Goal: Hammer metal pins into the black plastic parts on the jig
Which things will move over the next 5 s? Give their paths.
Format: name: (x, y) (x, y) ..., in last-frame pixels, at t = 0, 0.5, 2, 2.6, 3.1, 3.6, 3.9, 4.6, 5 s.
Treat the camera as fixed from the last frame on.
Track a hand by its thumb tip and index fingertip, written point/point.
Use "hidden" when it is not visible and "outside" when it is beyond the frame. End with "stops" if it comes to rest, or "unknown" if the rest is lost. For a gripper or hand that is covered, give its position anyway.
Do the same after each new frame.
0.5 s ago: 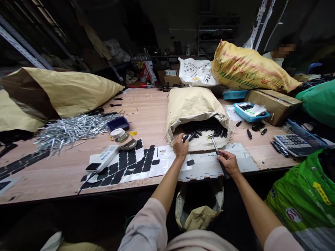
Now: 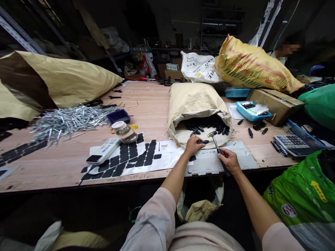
black plastic part: (194, 132) (194, 132) (194, 132) (204, 138) (204, 141) (205, 141) (204, 141) (205, 154) hidden
left hand: (204, 145)/(202, 142) (204, 145)/(203, 143) (208, 167)/(207, 163) (203, 143)/(203, 142) (204, 144)/(204, 140) (204, 143)/(204, 140) (204, 143)/(203, 140) (204, 158)/(203, 155) (203, 179)/(206, 173)

